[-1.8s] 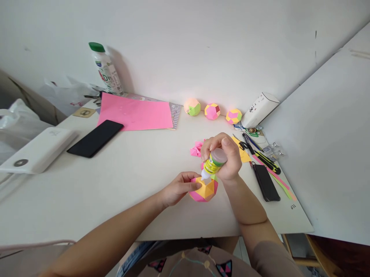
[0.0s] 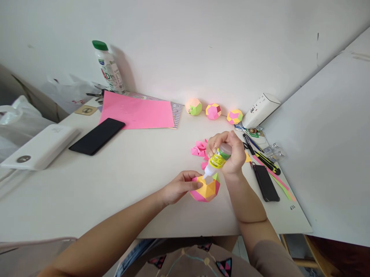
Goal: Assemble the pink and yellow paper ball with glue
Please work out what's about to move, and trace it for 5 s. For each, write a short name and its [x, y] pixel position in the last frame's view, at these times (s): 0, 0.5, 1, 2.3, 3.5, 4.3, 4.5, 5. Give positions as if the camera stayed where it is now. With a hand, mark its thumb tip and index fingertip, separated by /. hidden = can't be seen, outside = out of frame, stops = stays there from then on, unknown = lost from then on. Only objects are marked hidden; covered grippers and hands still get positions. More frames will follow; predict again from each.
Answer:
glue bottle with yellow label: [218, 159] [220, 160] [222, 160] [210, 166] [221, 166] stops
left hand: [204, 185]/[204, 184] [204, 185]/[204, 185] [204, 185]/[204, 185] [203, 185]/[205, 184] [185, 156]/[192, 162] [198, 173]/[202, 172] [201, 177]/[202, 177] [201, 181]/[195, 184]
right hand: [235, 130]/[219, 150] [233, 134]/[219, 151] [235, 134]/[221, 151] [217, 142]/[205, 158] [231, 141]/[219, 159] [232, 142]/[218, 158] [231, 141]/[218, 158] [235, 142]/[220, 159]

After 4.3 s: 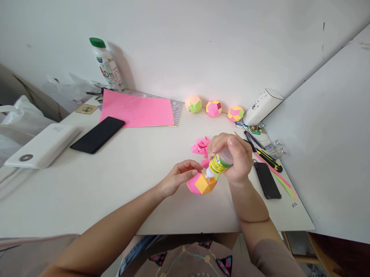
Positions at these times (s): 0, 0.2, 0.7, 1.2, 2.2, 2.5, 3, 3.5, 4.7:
unfinished pink and yellow paper ball: [202, 183] [202, 183] [202, 184] [201, 185] [201, 187] [202, 187] [201, 188] [198, 192] [198, 193]
glue bottle with yellow label: [219, 163] [219, 163] [221, 163] [222, 162] [218, 165] [221, 165] [225, 148] [228, 148] [232, 145]
left hand: [197, 171]/[202, 170] [200, 175]/[201, 174] [200, 178]/[195, 182] [200, 179]/[195, 182] [201, 183]/[193, 185] stops
right hand: [230, 138]/[216, 155] [230, 137]/[216, 155] [233, 137]/[219, 156] [236, 136]/[220, 155] [233, 137]/[216, 157] [242, 134]/[220, 157] [238, 119]/[229, 133] [244, 118]/[235, 133] [239, 123]/[235, 130]

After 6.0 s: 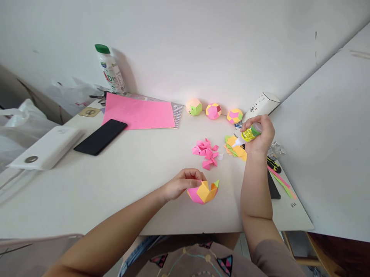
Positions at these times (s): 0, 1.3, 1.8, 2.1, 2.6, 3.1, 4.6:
unfinished pink and yellow paper ball: [203, 192] [205, 200] [204, 197] [205, 199] [205, 198] stops
glue bottle with yellow label: [249, 135] [250, 143] [241, 154] [238, 159] [250, 159] [249, 155] [250, 155]
left hand: [202, 184]/[198, 186] [205, 192]/[201, 193] stops
right hand: [266, 114]/[253, 125] [262, 131]/[253, 137] [249, 142]/[245, 148] [248, 149]/[243, 155] [259, 145]/[251, 152] [263, 142]/[254, 150] [262, 146]/[257, 148]

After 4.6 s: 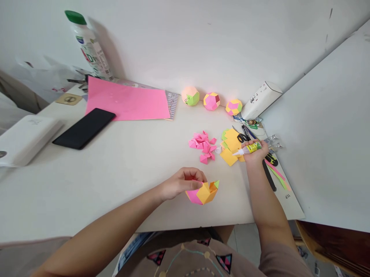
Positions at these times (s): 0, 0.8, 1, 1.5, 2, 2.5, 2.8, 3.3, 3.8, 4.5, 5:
unfinished pink and yellow paper ball: [202, 193] [202, 194] [203, 194] [203, 195] [202, 193] [202, 192] [202, 193] [202, 193] [202, 192] [201, 183] [200, 183]
glue bottle with yellow label: [249, 148] [256, 144] [265, 138] [273, 144] [260, 155] [251, 174] [252, 179] [253, 185] stops
yellow paper square: [228, 158] [228, 158] [228, 158] [228, 158] [228, 158] [228, 158] [228, 158] [226, 159] [225, 159] [217, 160] [210, 171]
left hand: [203, 186]/[198, 187] [203, 187]/[199, 187] [203, 186]/[199, 187] [204, 187]/[198, 188] [203, 185]/[197, 187] [203, 184]/[198, 186] [203, 184]/[199, 186] [203, 184]/[198, 186] [203, 185]/[198, 187] [200, 176]/[194, 182] [202, 175]/[198, 177]
right hand: [262, 140]/[257, 142] [267, 138]/[267, 138] [278, 130]/[277, 131] [286, 139]/[272, 138] [258, 156]/[265, 156] [248, 176]/[254, 176] [249, 180]/[253, 178] [229, 162]/[232, 160] [230, 161]/[231, 161] [224, 160]/[223, 158] [219, 175]/[215, 180]

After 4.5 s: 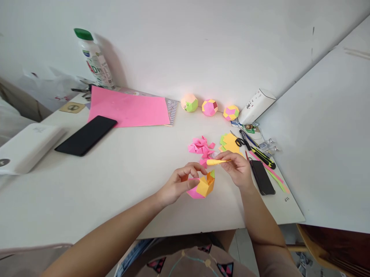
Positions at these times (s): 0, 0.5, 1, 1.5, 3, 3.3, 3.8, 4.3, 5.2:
unfinished pink and yellow paper ball: [201, 186] [200, 186] [199, 186] [199, 186] [201, 188] [203, 189] [196, 174] [194, 174] [195, 180]
yellow paper square: [216, 162] [210, 172] [205, 173] [210, 173] [229, 154] [214, 160] [203, 148] [203, 148] [209, 156]
folded pink paper piece: hidden hidden hidden hidden hidden hidden [209, 157] [208, 165] [216, 165]
left hand: [200, 180]/[195, 185] [202, 178]/[198, 181] [201, 178]/[197, 181] [200, 180]/[196, 181] [199, 181]/[196, 185] [201, 183]/[197, 188] [194, 169]/[190, 177] [192, 169]/[188, 175] [192, 173]/[188, 177]
right hand: [222, 163]/[222, 161] [218, 178]/[214, 183] [217, 179]/[211, 185] [220, 181]/[214, 189] [228, 152]/[229, 151] [214, 158]/[215, 158] [208, 159]/[209, 163] [205, 169]/[209, 168] [218, 171]/[218, 169]

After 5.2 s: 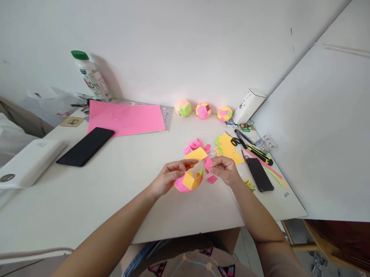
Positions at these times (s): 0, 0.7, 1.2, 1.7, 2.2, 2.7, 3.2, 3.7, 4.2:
yellow paper square: [196, 155] [198, 158] [200, 167] [197, 166] [197, 166] [197, 165] [198, 164] stops
folded pink paper piece: [209, 164] [210, 159] [208, 161] [206, 163] [206, 165] [207, 161] [211, 157] [212, 169] [208, 175]
left hand: [186, 174]/[182, 178] [191, 179]/[187, 183] [193, 184]/[189, 188] [192, 181]/[189, 188] [192, 182]/[189, 187] [192, 181]/[188, 187] [192, 180]/[186, 186] [187, 173]/[185, 177] [188, 175]/[187, 178]
right hand: [210, 170]/[211, 168] [214, 161]/[213, 154] [208, 163]/[210, 163] [206, 165]/[206, 164] [205, 167]/[204, 165] [206, 163]/[206, 162] [211, 159]/[212, 159] [214, 168]/[214, 167] [209, 180]/[208, 178]

